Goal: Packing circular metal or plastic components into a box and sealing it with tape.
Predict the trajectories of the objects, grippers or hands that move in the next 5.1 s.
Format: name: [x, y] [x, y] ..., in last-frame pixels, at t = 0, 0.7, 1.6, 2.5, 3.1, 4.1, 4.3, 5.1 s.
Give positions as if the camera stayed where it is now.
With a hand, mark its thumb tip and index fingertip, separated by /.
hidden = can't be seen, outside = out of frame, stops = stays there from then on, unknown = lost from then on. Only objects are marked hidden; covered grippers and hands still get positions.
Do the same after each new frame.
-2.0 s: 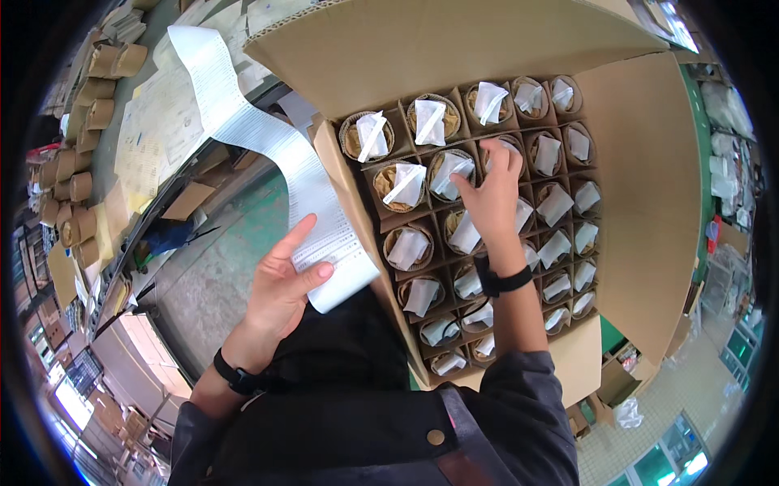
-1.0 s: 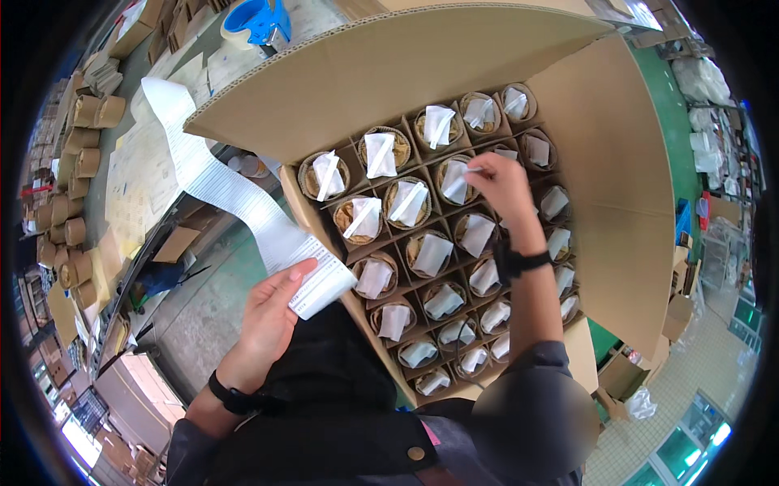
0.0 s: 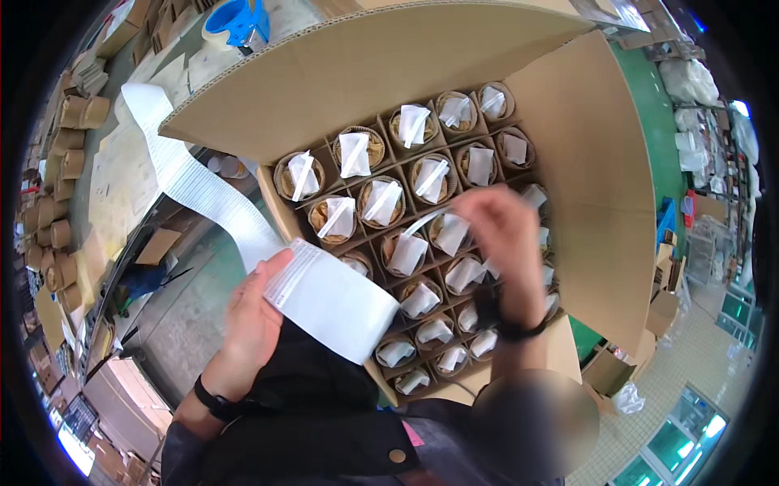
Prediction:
long white label backing strip: [256, 237] [250, 227] [254, 225] [225, 234] [215, 266] [214, 227] [217, 226] [230, 231]
left hand: [258, 263]/[292, 257] [331, 313]/[323, 262] [293, 276]/[322, 269] [261, 304]/[305, 321] [231, 291]/[273, 297] [253, 311]/[248, 278] [261, 317]/[257, 277] [272, 296]/[280, 277]
right hand: [462, 213]/[461, 207] [373, 303]/[354, 261] [520, 150]/[532, 136] [330, 349]/[323, 339] [338, 317]/[339, 308] [354, 282]/[377, 260] [346, 289]/[374, 260] [420, 254]/[430, 244]

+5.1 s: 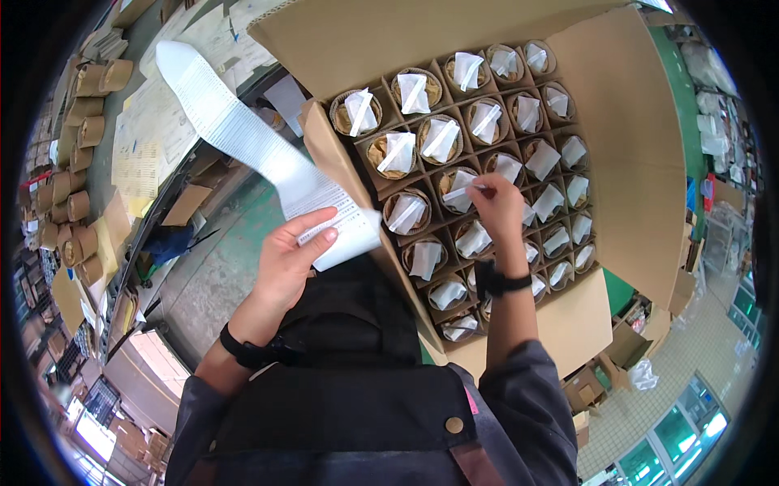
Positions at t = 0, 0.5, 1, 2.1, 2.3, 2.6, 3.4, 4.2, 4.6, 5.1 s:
long white label backing strip: [280, 168] [295, 163] [295, 180] [338, 175] [345, 173] [312, 162] [278, 143] [295, 148] [302, 154] [278, 171]
narrow white sticker label: hidden hidden [463, 221] [499, 173] [499, 173] [499, 173] [499, 173] [499, 173] [499, 173] hidden
narrow white sticker label: hidden hidden hidden hidden hidden [530, 176] hidden [529, 159] [529, 159] hidden
left hand: [327, 231]/[332, 214] [360, 257]/[357, 217] [316, 205]/[354, 211] [351, 208]/[390, 219] [360, 202]/[400, 212] [330, 195]/[365, 200] [407, 246]/[409, 216] [299, 199]/[320, 194] [319, 218]/[323, 197] [359, 278]/[360, 237]
right hand: [466, 191]/[474, 182] [410, 228]/[421, 193] [485, 206]/[485, 199] [434, 253]/[429, 242] [449, 244]/[446, 234] [546, 175]/[551, 169] [443, 231]/[435, 216] [581, 158]/[586, 151] [562, 161]/[578, 147] [406, 276]/[395, 232]

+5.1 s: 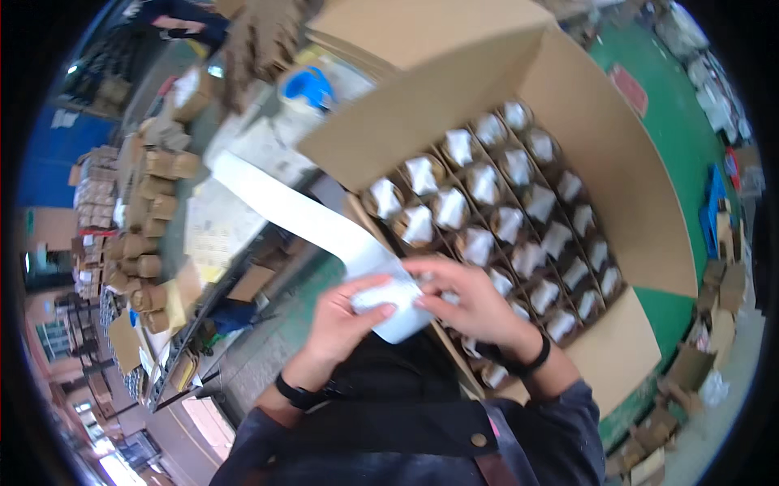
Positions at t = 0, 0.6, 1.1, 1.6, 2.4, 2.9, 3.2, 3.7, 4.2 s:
long white label backing strip: [335, 237] [289, 286] [312, 290] [386, 301] [376, 331] [432, 350] [408, 317] [426, 319] [452, 335]
left hand: [393, 310]/[393, 283] [315, 345]/[319, 326] [329, 367]/[328, 341] [402, 352]/[413, 338] [366, 332]/[357, 297] [404, 332]/[430, 327] [366, 309]/[377, 291] [414, 340]/[400, 304] [408, 319]/[433, 310]
right hand: [424, 304]/[413, 272] [502, 331]/[504, 327] [462, 315]/[475, 295] [435, 366]/[429, 348] [497, 295]/[518, 272] [467, 354]/[459, 352] [542, 273]/[542, 267] [522, 269]/[536, 252] [492, 339]/[488, 335]

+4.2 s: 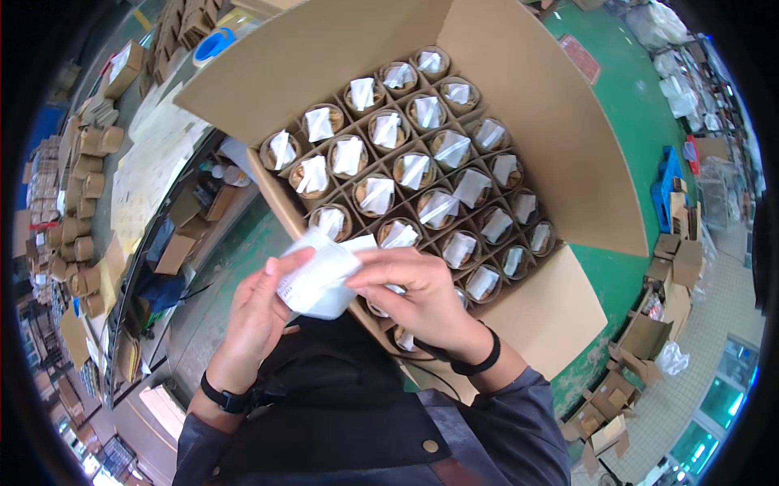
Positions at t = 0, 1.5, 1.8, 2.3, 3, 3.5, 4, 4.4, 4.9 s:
long white label backing strip: [320, 277] [301, 250] [271, 241] [313, 268] [280, 339] [226, 291] [298, 327] [313, 322] [314, 311]
narrow white sticker label: hidden [482, 178] [509, 166] hidden hidden hidden hidden hidden hidden
left hand: [268, 259]/[305, 251] [221, 244]/[250, 227] [218, 250]/[240, 233] [295, 296]/[291, 248] [234, 314]/[265, 314] [201, 297]/[200, 265] [281, 325]/[303, 314] [282, 299]/[324, 318] [269, 283]/[313, 296]
right hand: [370, 283]/[360, 276] [501, 175]/[500, 168] [510, 166]/[520, 156] [413, 243]/[419, 184] [346, 354]/[343, 345] [389, 301]/[410, 285] [324, 346]/[322, 327] [344, 341]/[340, 322] [369, 323]/[369, 311]

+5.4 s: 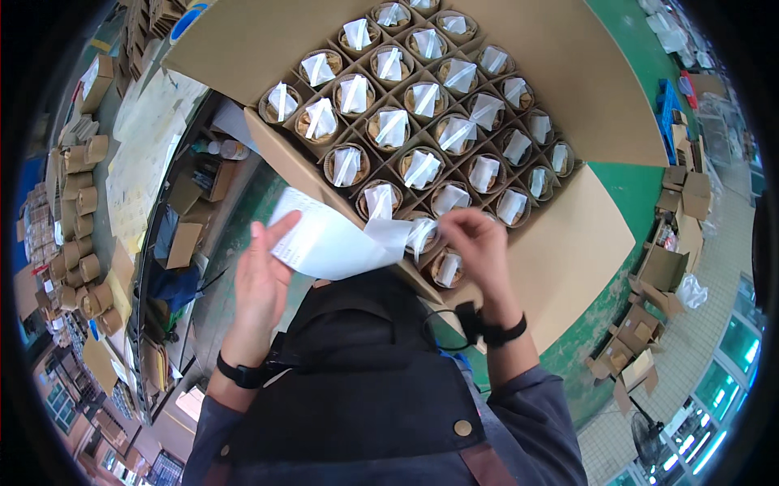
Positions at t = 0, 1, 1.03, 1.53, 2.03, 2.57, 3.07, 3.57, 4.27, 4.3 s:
long white label backing strip: [326, 243] [364, 236] [366, 238] [368, 248] [325, 240] [322, 235] [364, 239] [378, 240] [316, 220] [328, 214]
narrow white sticker label: hidden hidden hidden [449, 211] [485, 173] [489, 170] [489, 170] [489, 170] hidden hidden
left hand: [256, 224]/[304, 219] [346, 267]/[354, 237] [345, 271]/[357, 246] [287, 219]/[320, 210] [236, 221]/[274, 208] [277, 239]/[285, 216] [352, 251]/[361, 229] [301, 206]/[347, 208] [251, 218]/[222, 172] [275, 209]/[240, 161]
right hand: [442, 226]/[442, 220] [398, 258]/[386, 231] [399, 263]/[386, 245] [480, 202]/[479, 197] [488, 178]/[508, 158] [507, 164]/[506, 155] [406, 252]/[388, 205] [430, 245]/[422, 231] [508, 148]/[528, 131] [509, 141]/[531, 125]

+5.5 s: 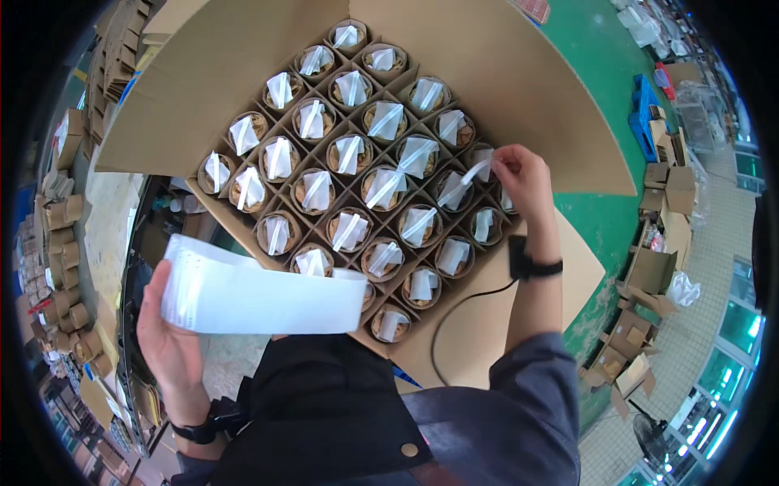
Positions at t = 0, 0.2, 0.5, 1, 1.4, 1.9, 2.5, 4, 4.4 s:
long white label backing strip: [250, 295] [266, 309] [276, 315] [267, 389] [256, 377] [196, 331] [290, 387] [312, 355] [295, 357]
narrow white sticker label: hidden hidden hidden hidden [293, 384] [386, 325] hidden [386, 343] [386, 343]
narrow white sticker label: hidden hidden hidden hidden hidden hidden hidden [408, 309] [447, 252]
left hand: [145, 293]/[170, 263] [137, 300]/[161, 267] [168, 307]/[158, 271] [227, 363]/[247, 343] [202, 345]/[219, 336] [156, 341]/[145, 316] [281, 385]/[295, 365] [265, 345]/[280, 329] [277, 359]/[265, 330]
right hand: [488, 169]/[490, 160] [484, 165]/[494, 150] [479, 157]/[499, 139] [273, 376]/[257, 350] [324, 375]/[325, 368] [393, 324]/[407, 311] [326, 390]/[313, 379] [432, 302]/[432, 295] [449, 254]/[470, 232]

